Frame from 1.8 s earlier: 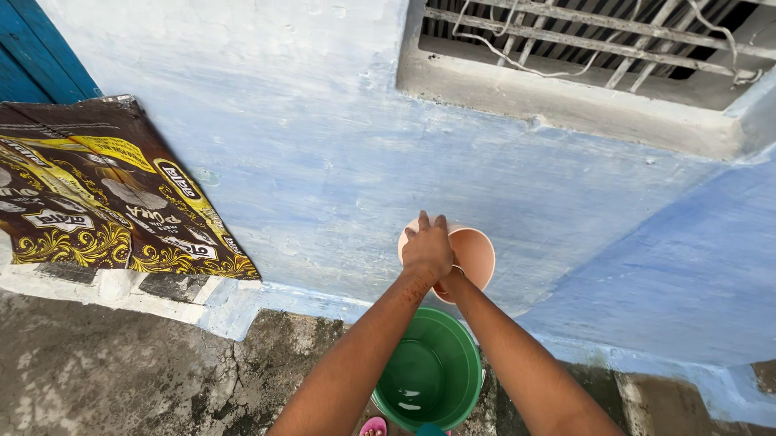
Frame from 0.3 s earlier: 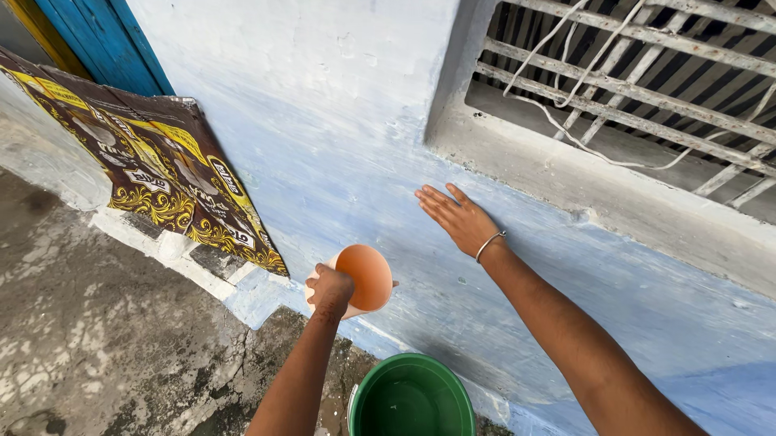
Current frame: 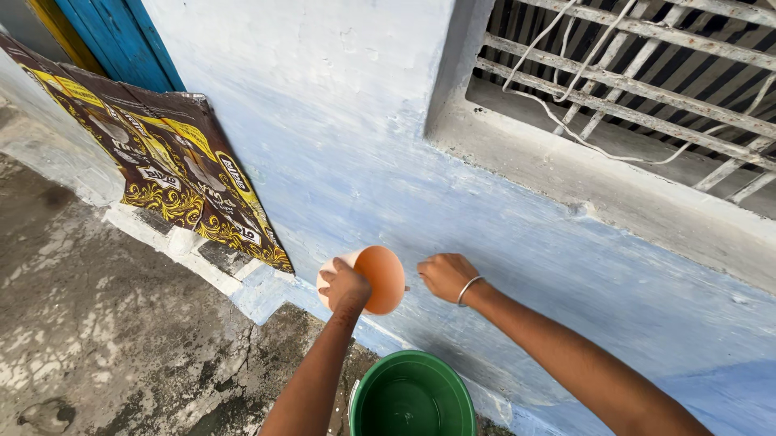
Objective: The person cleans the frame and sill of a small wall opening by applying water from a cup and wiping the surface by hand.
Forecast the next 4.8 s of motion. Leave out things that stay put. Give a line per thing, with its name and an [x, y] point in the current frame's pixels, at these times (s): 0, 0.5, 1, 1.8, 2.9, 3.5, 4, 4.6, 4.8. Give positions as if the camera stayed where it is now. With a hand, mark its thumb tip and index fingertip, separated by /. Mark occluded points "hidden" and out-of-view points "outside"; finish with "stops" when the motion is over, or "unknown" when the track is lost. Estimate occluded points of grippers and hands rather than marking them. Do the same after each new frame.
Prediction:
peach plastic mug: [367, 281] [427, 309] [386, 296] [414, 282] [440, 213] [371, 184] [380, 172] [432, 179] [453, 171]
left hand: [363, 275]/[335, 258] [415, 305]/[395, 262] [376, 291]/[351, 282] [400, 274]/[385, 264] [421, 190]/[411, 179] [342, 143]/[336, 141] [347, 134]/[341, 134] [416, 118]/[403, 131] [465, 136]/[458, 137]
right hand: [428, 275]/[432, 280] [401, 314]/[407, 322] [455, 198]/[467, 204] [456, 258]/[461, 266] [523, 145]/[533, 148] outside [461, 7]/[443, 59] [412, 137]/[421, 151] [427, 129]/[435, 138]

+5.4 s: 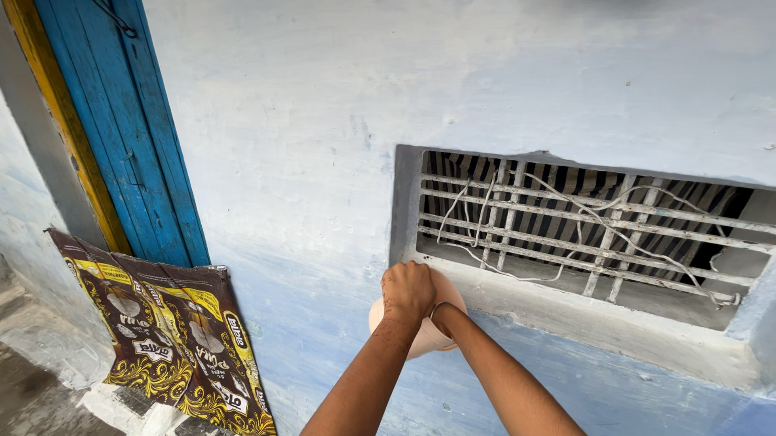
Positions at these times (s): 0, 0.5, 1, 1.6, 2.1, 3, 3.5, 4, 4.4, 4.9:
peach plastic mug: [421, 312] [381, 331] [372, 312] [377, 306] [394, 295] [365, 312] [349, 292] [348, 289] [365, 281] [412, 307]
left hand: [419, 284]/[417, 290] [361, 301]/[360, 308] [354, 283]/[355, 291] [359, 278]/[358, 287] [399, 268]/[397, 275] [347, 280]/[347, 290] [333, 266]/[337, 275] [332, 262]/[334, 271] [352, 253]/[353, 262] [404, 286]/[403, 287]
right hand: [407, 285]/[415, 295] [450, 273]/[449, 273] [429, 188]/[421, 187] [423, 231]/[419, 246] [390, 280]/[394, 286] [437, 243]/[428, 242] [400, 168]/[403, 170] [375, 163]/[409, 154] [384, 238]/[384, 247] [397, 300]/[398, 302]

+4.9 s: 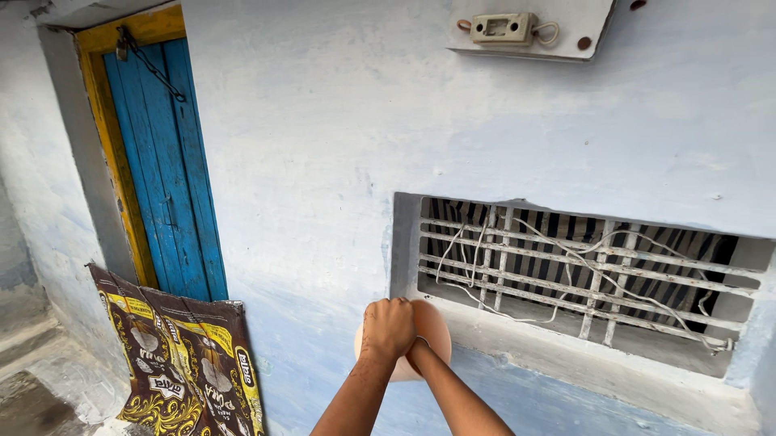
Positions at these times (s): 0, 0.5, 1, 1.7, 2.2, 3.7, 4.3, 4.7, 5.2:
peach plastic mug: [407, 340] [410, 396] [422, 387] [411, 336] [400, 327] [462, 319] [469, 324] [463, 316] [466, 319]
left hand: [400, 320]/[400, 321] [398, 373]/[399, 371] [394, 339]/[397, 347] [382, 309]/[382, 312] [371, 315]/[367, 319] [398, 331]/[400, 328] [390, 221]/[405, 225] [374, 210]/[392, 213] [376, 184]/[393, 179]
right hand: [399, 338]/[401, 340] [395, 376]/[400, 381] [484, 321]/[475, 323] [397, 232]/[400, 209] [414, 309]/[415, 293] [480, 280]/[478, 288] [494, 292]/[491, 303] [488, 285]/[483, 292] [492, 289]/[490, 303]

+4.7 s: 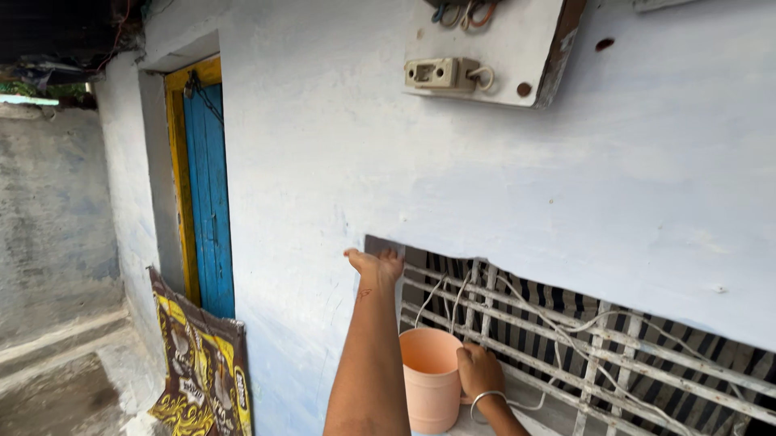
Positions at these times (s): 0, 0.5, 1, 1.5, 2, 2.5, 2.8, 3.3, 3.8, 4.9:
peach plastic mug: [429, 379] [430, 384] [431, 382] [430, 385] [449, 378] [460, 402] [467, 407] [408, 393] [411, 394] outside
left hand: [347, 249]/[374, 253] [355, 221]/[379, 217] [365, 242]/[385, 252] [407, 344]/[401, 334] [430, 336]/[437, 330] [458, 365]/[471, 356] [465, 370]/[477, 359] [381, 368]/[366, 363] [386, 382]/[370, 373] outside
right hand: [462, 348]/[459, 354] [465, 354]/[463, 369] [463, 352]/[462, 364] [465, 357]/[461, 365] [488, 382]/[483, 379] [447, 401]/[448, 400] [446, 405]/[448, 412] [467, 320]/[462, 311] [532, 286]/[488, 256] outside

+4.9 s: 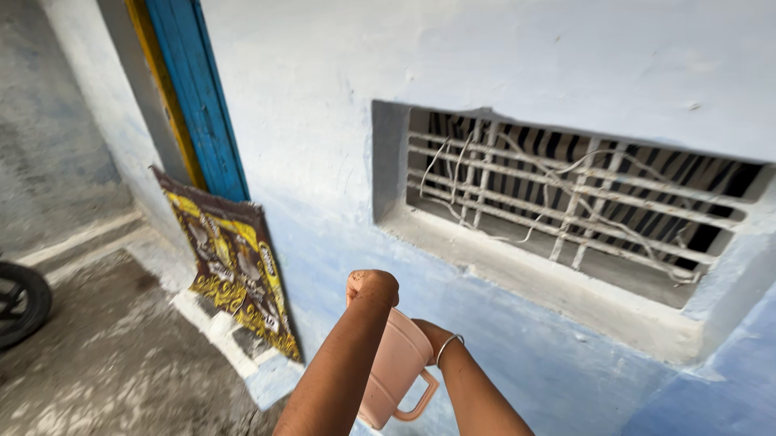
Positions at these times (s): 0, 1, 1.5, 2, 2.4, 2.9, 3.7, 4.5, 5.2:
peach plastic mug: [393, 368] [381, 412] [343, 403] [379, 355] [397, 384] [409, 404] outside outside outside
left hand: [378, 303]/[370, 307] [409, 328]/[384, 349] [330, 334]/[319, 359] [351, 298]/[355, 323] [384, 307]/[382, 335] [410, 344]/[403, 366] outside outside outside
right hand: [397, 327]/[389, 334] [377, 370]/[374, 375] [372, 329]/[378, 330] [373, 341]/[382, 305] [408, 366]/[417, 348] [441, 343]/[441, 364] outside outside outside

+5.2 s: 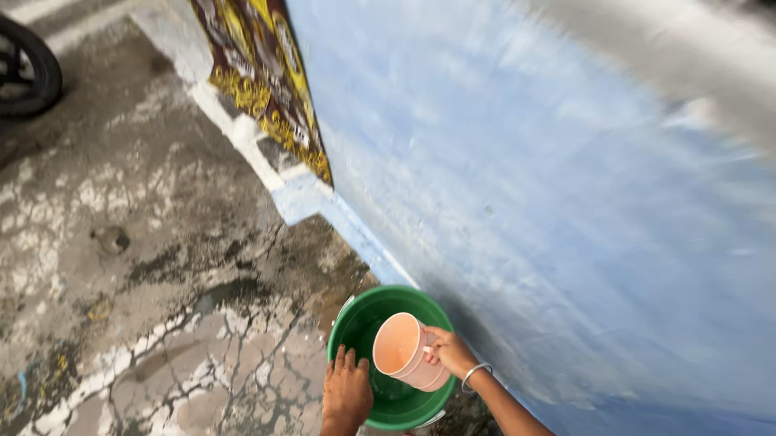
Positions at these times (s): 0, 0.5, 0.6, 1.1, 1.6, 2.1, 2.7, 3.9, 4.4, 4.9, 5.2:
peach plastic mug: [411, 351] [448, 227] [473, 193] outside outside outside outside hidden outside outside outside
left hand: [360, 377]/[360, 362] [458, 254]/[426, 224] [486, 210]/[447, 177] outside outside outside outside outside outside outside outside
right hand: [438, 349]/[424, 328] [515, 221]/[496, 199] [553, 190]/[529, 167] [689, 104]/[661, 99] outside outside outside outside outside outside outside

